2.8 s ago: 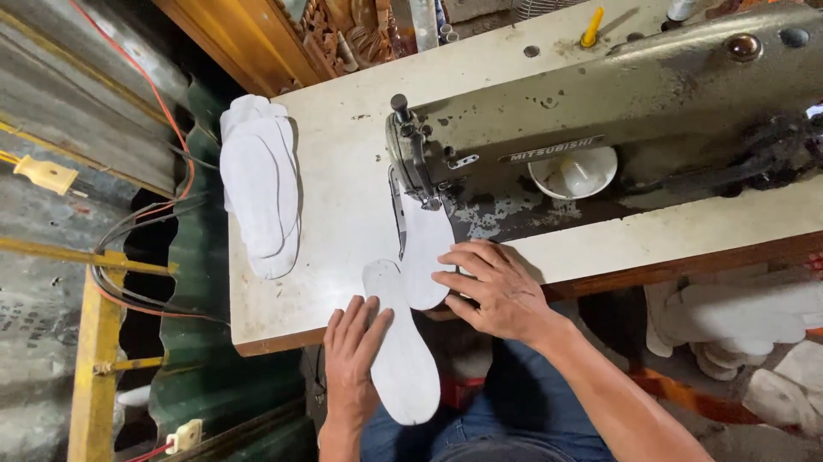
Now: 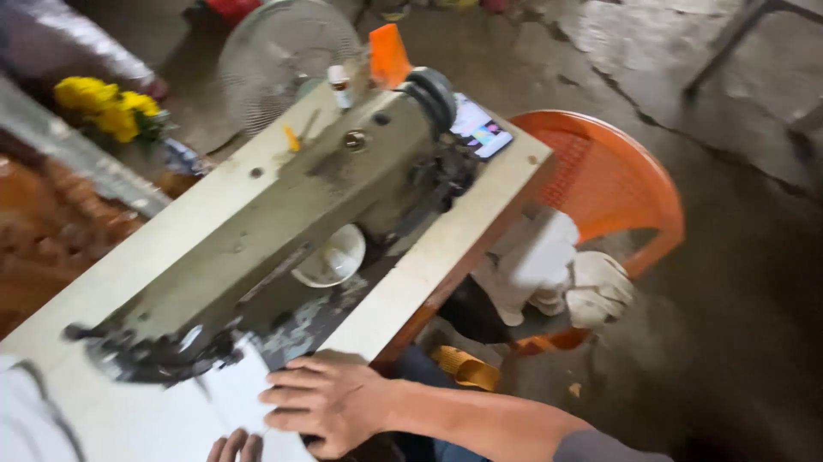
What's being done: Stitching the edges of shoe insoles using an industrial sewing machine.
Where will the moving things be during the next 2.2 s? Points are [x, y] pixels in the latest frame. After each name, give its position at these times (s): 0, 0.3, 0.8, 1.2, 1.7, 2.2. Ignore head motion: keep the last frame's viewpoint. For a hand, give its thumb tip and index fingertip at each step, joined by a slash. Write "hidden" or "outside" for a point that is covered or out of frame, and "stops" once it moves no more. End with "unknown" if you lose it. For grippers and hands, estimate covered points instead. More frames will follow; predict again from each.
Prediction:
white shoe insole: [242, 389] [223, 389] [198, 382] [190, 388] [183, 394] [179, 396]
white shoe insole: [285, 449] outside outside stops
left hand: [258, 445]/[252, 436] outside/[241, 442] [246, 442]/[228, 429] [240, 434]/[229, 420] [234, 439]/[226, 418] [232, 450]/[237, 424]
right hand: [296, 446]/[269, 423] [285, 433]/[255, 419] [281, 439]/[244, 447] [275, 448]/[236, 450] stops

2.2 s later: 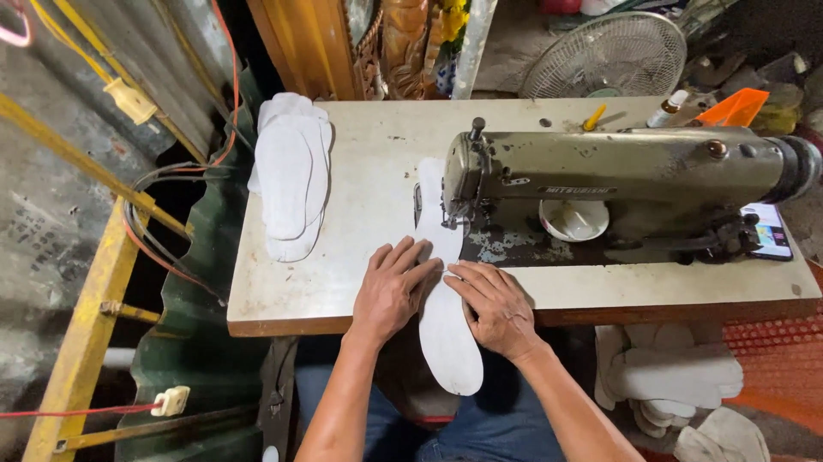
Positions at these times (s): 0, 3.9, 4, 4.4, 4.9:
white shoe insole: [437, 216] [442, 202] [443, 203] [442, 200] [441, 196]
white shoe insole: [450, 334] [448, 310] [449, 310] [451, 317] [453, 317]
left hand: [432, 275]/[441, 264] [439, 259]/[440, 240] [440, 258]/[439, 238] [440, 253]/[438, 230] [440, 251]/[438, 228]
right hand: [462, 295]/[445, 280] [596, 301]/[594, 310] [501, 351]/[482, 314] [481, 316]/[457, 302] [473, 301]/[455, 287]

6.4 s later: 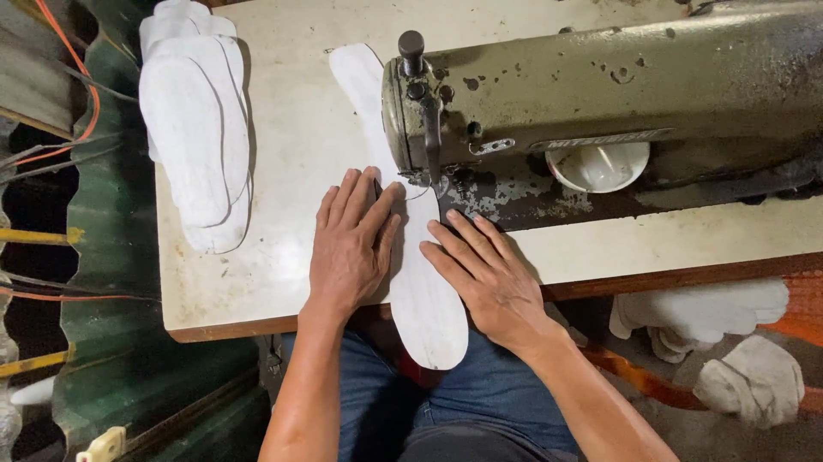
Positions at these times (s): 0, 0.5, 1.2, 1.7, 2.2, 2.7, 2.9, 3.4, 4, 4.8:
white shoe insole: [369, 113] [363, 111] [357, 79] [343, 92] [314, 84] stops
white shoe insole: [424, 282] [426, 275] [429, 259] [425, 245] [415, 238] stops
left hand: [399, 219]/[398, 187] [397, 218]/[398, 186] [384, 182]/[382, 153] [364, 175]/[344, 154] [365, 175]/[370, 155] [390, 177]/[396, 165] [398, 176]/[400, 168] [399, 170]/[395, 167] [295, 130]/[318, 130] [304, 137]/[310, 138]
right hand: [454, 269]/[422, 246] [457, 268]/[422, 243] [460, 275]/[425, 245] [468, 276]/[428, 244] [461, 287]/[419, 236] [451, 279]/[414, 234] [448, 280]/[414, 234] [435, 281]/[411, 234] stops

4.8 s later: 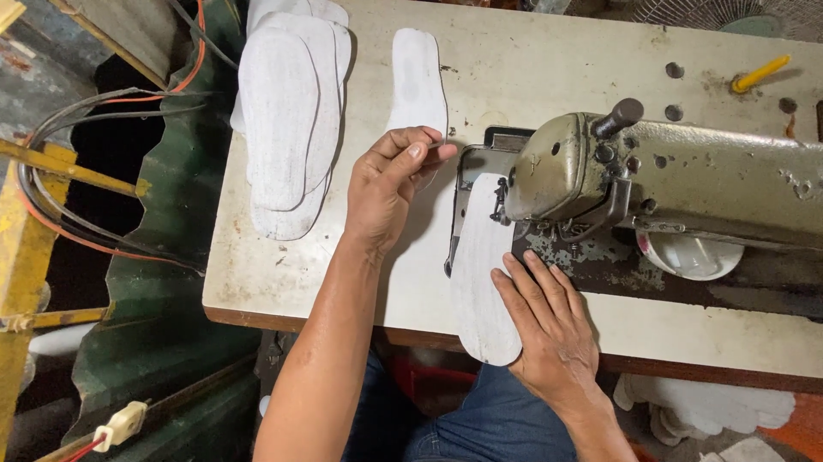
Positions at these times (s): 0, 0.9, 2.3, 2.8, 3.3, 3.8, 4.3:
white shoe insole: [486, 272] [484, 270] [553, 280] [555, 283] [524, 271] [514, 286] [525, 291]
small clear oil bottle with yellow nozzle: [691, 253] [691, 253] [691, 253] [680, 241] [647, 262] [487, 245] [483, 232]
left hand: [424, 146]/[427, 148] [433, 154]/[431, 152] [741, 291]/[727, 271] [737, 265]/[728, 239] [696, 289]/[667, 257] [516, 274]/[502, 247] [514, 247]/[496, 227]
right hand: [502, 322]/[496, 272] [501, 318]/[493, 270] [555, 339]/[551, 301] [557, 346]/[549, 333] [527, 353]/[533, 306] [513, 358]/[524, 306] [532, 356]/[537, 323]

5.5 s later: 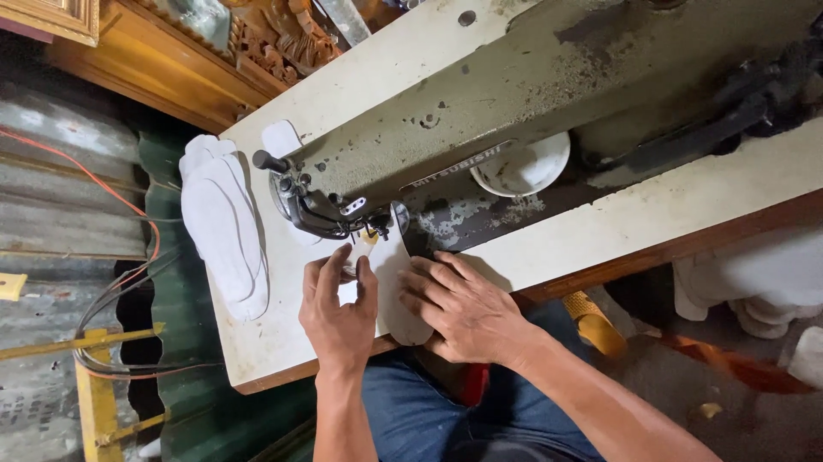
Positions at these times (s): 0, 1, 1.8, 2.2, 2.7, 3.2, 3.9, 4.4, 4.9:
small clear oil bottle with yellow nozzle: [361, 250] [387, 249] [510, 188] [377, 272] [368, 259] [500, 192] [522, 164] stops
crumpled off-white rag: [806, 355] [806, 355] [806, 355] [806, 355] [806, 355] [806, 355] [806, 355] [806, 355] outside
left hand: [361, 260]/[349, 248] [392, 262]/[379, 246] [520, 199]/[506, 181] [381, 283]/[365, 275] [368, 265]/[355, 260] [502, 214]/[486, 201] [329, 296]/[316, 286] unknown
right hand: [431, 331]/[407, 299] [422, 334]/[407, 301] [437, 332]/[410, 289] [421, 339]/[407, 295] [426, 343]/[407, 297] [429, 337]/[408, 299] [417, 335]/[393, 304] [608, 375]/[605, 356] outside

